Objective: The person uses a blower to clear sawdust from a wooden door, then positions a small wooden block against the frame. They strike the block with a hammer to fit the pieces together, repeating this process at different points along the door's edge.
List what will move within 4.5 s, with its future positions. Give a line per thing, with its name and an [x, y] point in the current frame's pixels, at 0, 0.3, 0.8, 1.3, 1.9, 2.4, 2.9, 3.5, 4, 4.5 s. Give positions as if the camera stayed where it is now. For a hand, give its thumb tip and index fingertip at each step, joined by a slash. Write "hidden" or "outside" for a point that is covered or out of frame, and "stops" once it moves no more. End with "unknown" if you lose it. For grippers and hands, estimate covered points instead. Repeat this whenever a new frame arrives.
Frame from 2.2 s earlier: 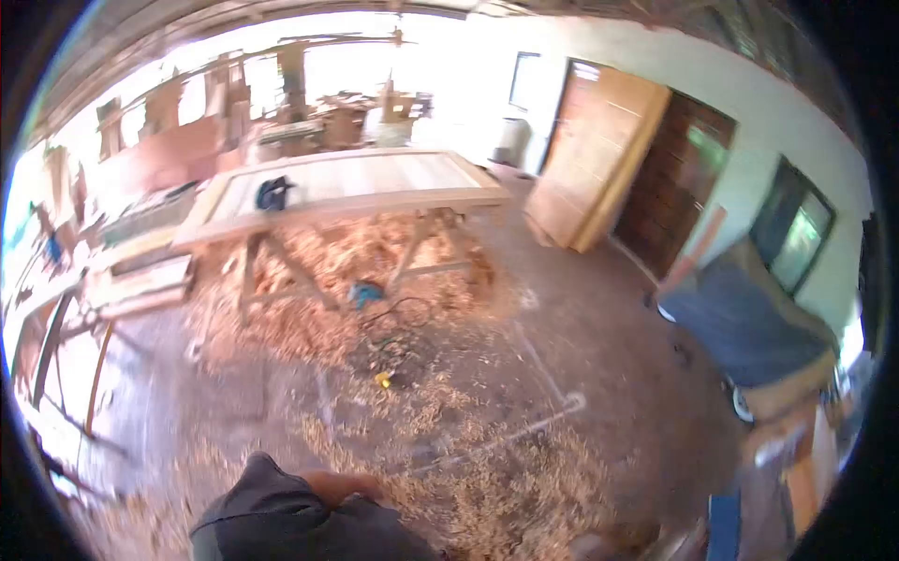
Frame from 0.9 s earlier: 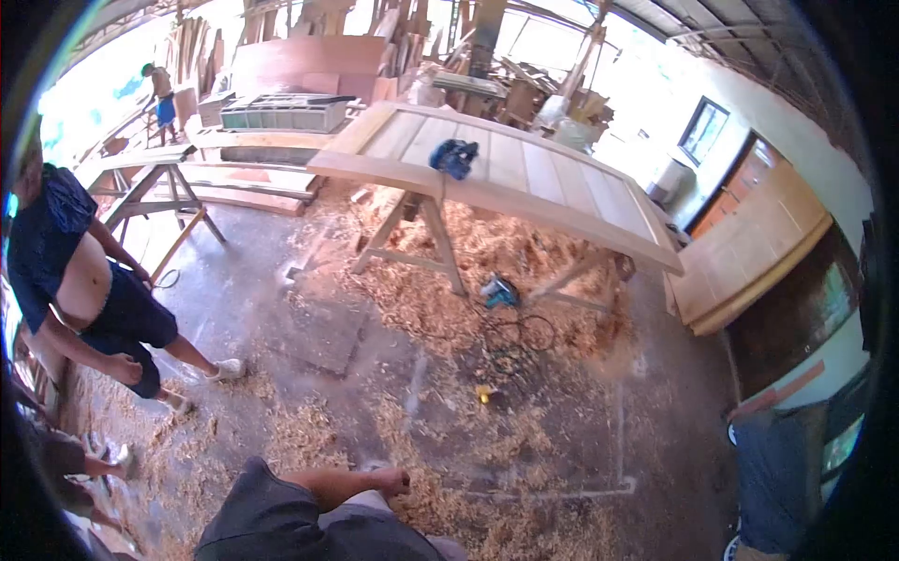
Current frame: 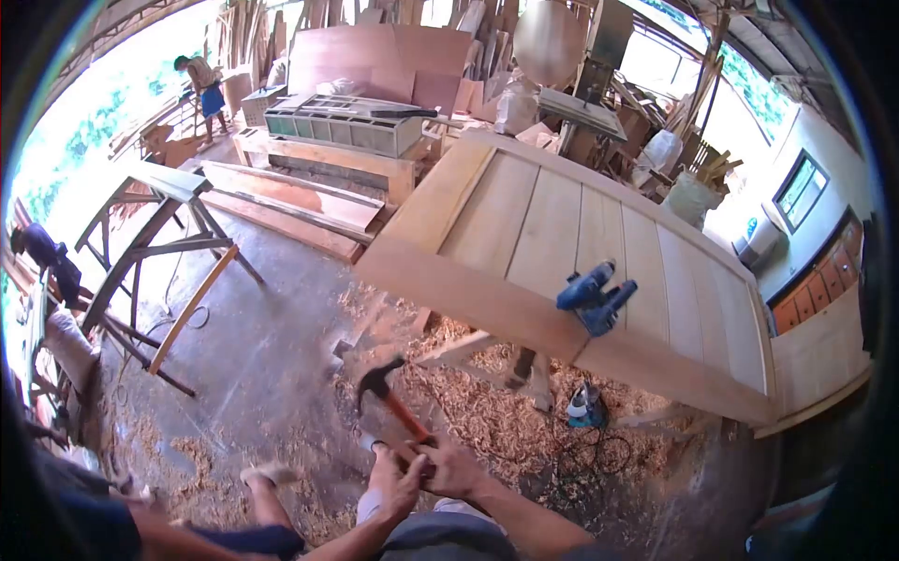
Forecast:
claw hammer with orange and black handle: [402, 414] [360, 294] [419, 237] [419, 237] [419, 237] [419, 237] [419, 237] [419, 237] [421, 238] [444, 189]
small wooden block: [405, 464] [324, 348] [323, 237] [483, 236] [489, 244] [486, 234] stops
left hand: [423, 461]/[416, 449] [325, 326]/[319, 318] [334, 230]/[340, 219] [386, 184]/[403, 180] [322, 170]/[321, 172] [390, 155]/[391, 158] [428, 146]/[429, 148] [452, 143]/[455, 145] [481, 129]/[481, 132] [486, 131]/[493, 128]
right hand: [415, 482]/[411, 447] [365, 319]/[371, 290] [383, 217]/[390, 206] [469, 232]/[479, 234] [468, 235]/[481, 241] [476, 198]/[493, 197] [499, 165]/[517, 177] [491, 166]/[500, 172] [419, 210]/[434, 219] [453, 176]/[463, 176]

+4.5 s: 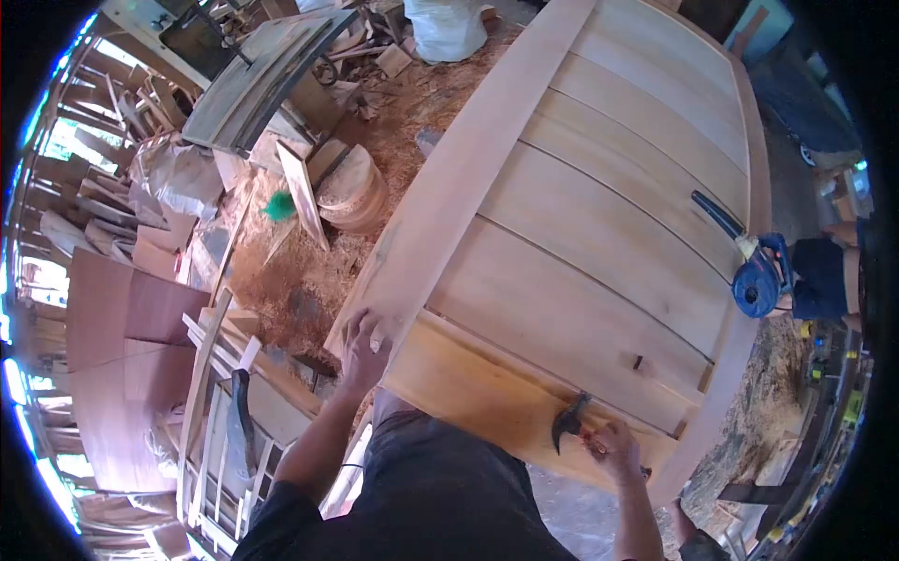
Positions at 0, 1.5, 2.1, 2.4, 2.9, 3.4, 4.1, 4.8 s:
claw hammer with orange and black handle: [598, 447] [507, 408] [505, 407] [492, 374] [417, 389] [426, 387] [561, 263] [603, 95]
small wooden block: [670, 381] [292, 251] [501, 178] [505, 162] [506, 168] [506, 168] [504, 192] [495, 209]
left hand: [386, 338]/[377, 318] [296, 214]/[304, 219] [510, 147]/[518, 147] [516, 138]/[524, 138] [510, 169]/[516, 164] [509, 173]/[515, 170] [510, 167]/[515, 166] [509, 166]/[512, 168]
right hand: [598, 444]/[606, 430] [503, 391]/[519, 395] [510, 388]/[520, 400] [494, 355]/[496, 372] [430, 377]/[425, 391] [437, 371]/[433, 380] [559, 226]/[568, 240] [601, 88]/[602, 89]

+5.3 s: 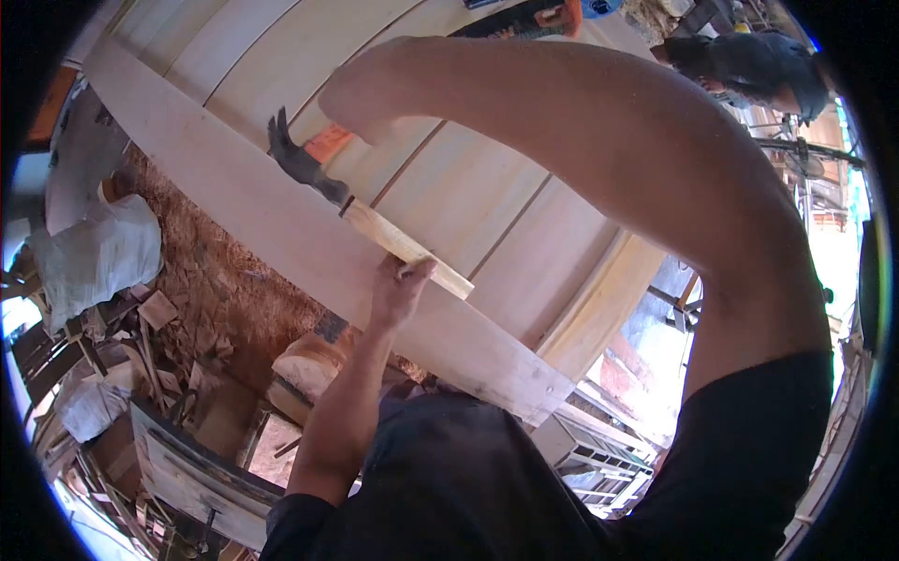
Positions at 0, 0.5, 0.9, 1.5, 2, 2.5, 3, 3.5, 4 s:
claw hammer with orange and black handle: [344, 132] [305, 62] [413, 88] [591, 381] [421, 52] [202, 43] [221, 64] [247, 35] [573, 373]
small wooden block: [407, 248] [408, 249] [407, 251] [279, 234] [295, 169] [293, 169] [292, 166] [301, 173] [287, 175]
left hand: [433, 262]/[425, 257] [433, 261]/[423, 251] [428, 264]/[423, 260] [289, 226]/[283, 218] [316, 179]/[311, 174] [315, 179]/[313, 173] [313, 175]/[310, 171] [320, 189]/[315, 182] [294, 174]/[288, 164]
right hand: [377, 120]/[364, 119] [347, 80]/[334, 85] [444, 117]/[429, 104] [580, 371]/[586, 371] [416, 63]/[420, 48] [236, 41]/[235, 41] [241, 48]/[238, 45] [280, 38]/[274, 39] [567, 373]/[571, 367]

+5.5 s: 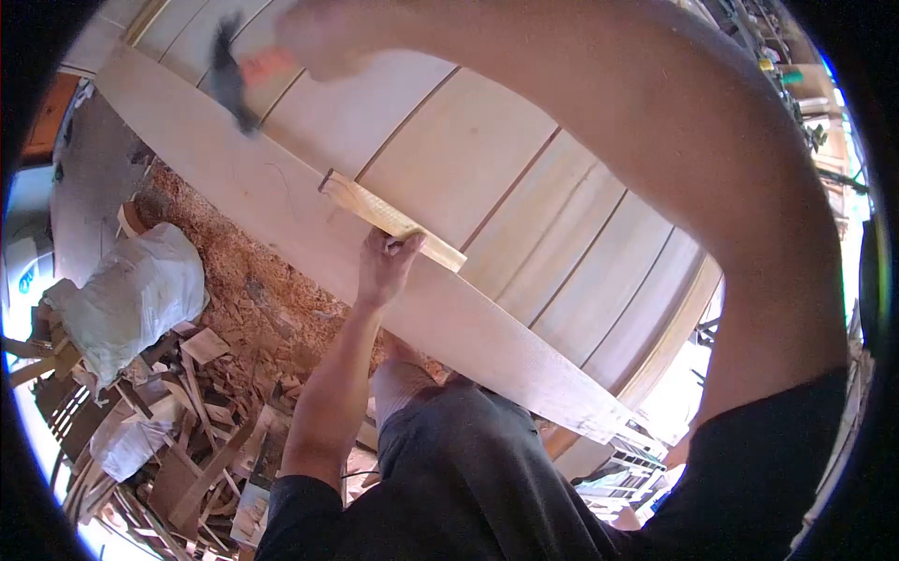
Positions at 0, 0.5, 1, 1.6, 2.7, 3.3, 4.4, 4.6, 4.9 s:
claw hammer with orange and black handle: [287, 56] [313, 92] [251, 25] [540, 140] [587, 438] [468, 111] [581, 222] [589, 370] [572, 404]
small wooden block: [393, 222] [394, 222] [393, 220] [372, 212] [396, 224] [390, 216] [349, 199] [282, 183] [312, 203]
left hand: [423, 237]/[412, 225] [420, 235]/[409, 224] [423, 236]/[413, 226] [392, 219]/[378, 206] [408, 225]/[394, 203] [411, 225]/[410, 214] [359, 195]/[358, 188] [276, 178]/[281, 171] [308, 194]/[308, 187]
right hand: [349, 74]/[346, 74] [350, 70]/[339, 71] [315, 53]/[311, 56] [515, 142]/[520, 132] [581, 433]/[584, 430] [456, 124]/[469, 99] [560, 232]/[583, 216] [572, 369]/[581, 372] [565, 396]/[567, 400]

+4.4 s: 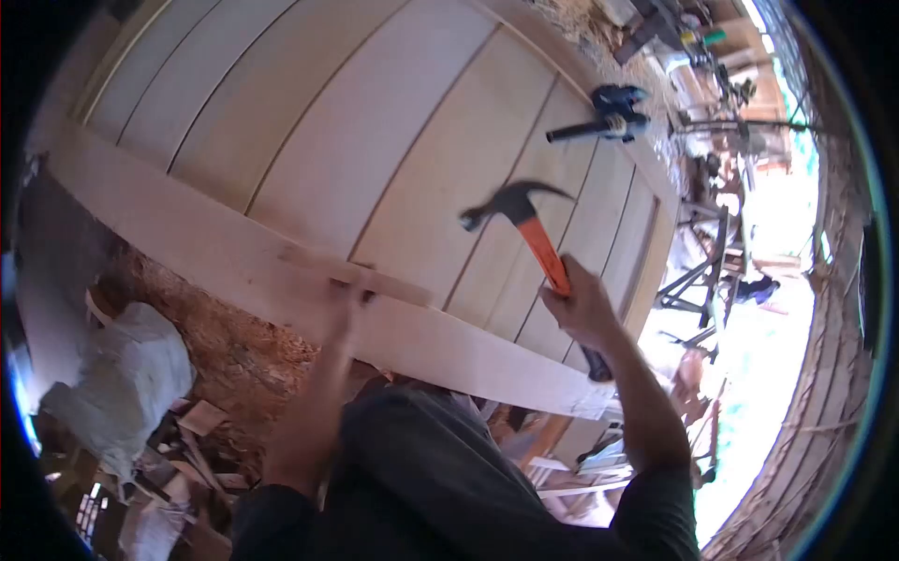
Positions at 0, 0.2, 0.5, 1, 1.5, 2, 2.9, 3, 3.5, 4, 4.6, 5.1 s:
claw hammer with orange and black handle: [558, 278] [573, 366] [564, 395] [563, 391] [523, 237] [191, 121] [268, 88] [373, 132] [524, 388] [512, 381] [222, 48] [97, 70]
small wooden block: [355, 276] [293, 273] [327, 288] [289, 258] [280, 231] [279, 231] [282, 231] [284, 234] [256, 259] [175, 199] [185, 179] [185, 178]
left hand: [365, 272]/[359, 264] [289, 271]/[287, 260] [327, 283]/[318, 273] [295, 256]/[281, 246] [297, 232]/[292, 229] [300, 236]/[296, 233] [301, 236]/[295, 230] [295, 240]/[292, 235] [268, 257]/[265, 254] [201, 210]/[201, 200] [197, 178]/[198, 173] [195, 179]/[199, 176]
right hand: [545, 288]/[558, 273] [559, 370]/[567, 369] [556, 389]/[558, 392] [554, 386]/[555, 391] [515, 250]/[521, 234] [206, 101]/[210, 105] [285, 100]/[283, 88] [374, 150]/[382, 129] [515, 380]/[517, 387] [504, 370]/[507, 372] [212, 60]/[222, 44] [109, 64]/[111, 67]

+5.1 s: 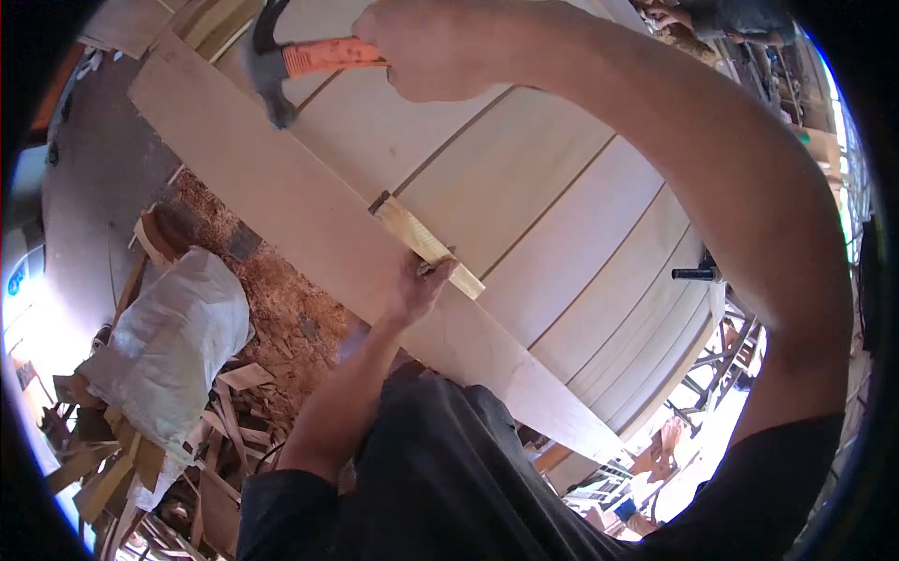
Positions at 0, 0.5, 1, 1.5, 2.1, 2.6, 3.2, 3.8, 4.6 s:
claw hammer with orange and black handle: [377, 53] [411, 132] [527, 145] [570, 410] [575, 388] [444, 4] [259, 7] outside [499, 366]
small wooden block: [428, 247] [430, 248] [431, 249] [347, 257] [321, 181] [320, 149] [319, 147] [319, 153] [189, 121]
left hand: [452, 263]/[446, 252] [452, 265]/[448, 254] [451, 267]/[445, 252] [351, 254]/[350, 241] [329, 181]/[325, 169] [338, 157]/[334, 153] [338, 156]/[335, 149] [334, 161]/[332, 155] [189, 112]/[196, 103]
right hand: [425, 74]/[412, 70] [447, 115]/[435, 118] [539, 173]/[530, 150] [563, 403]/[564, 404] [570, 380]/[571, 381] [439, 20]/[447, 6] outside/[247, 3] outside [487, 352]/[492, 359]

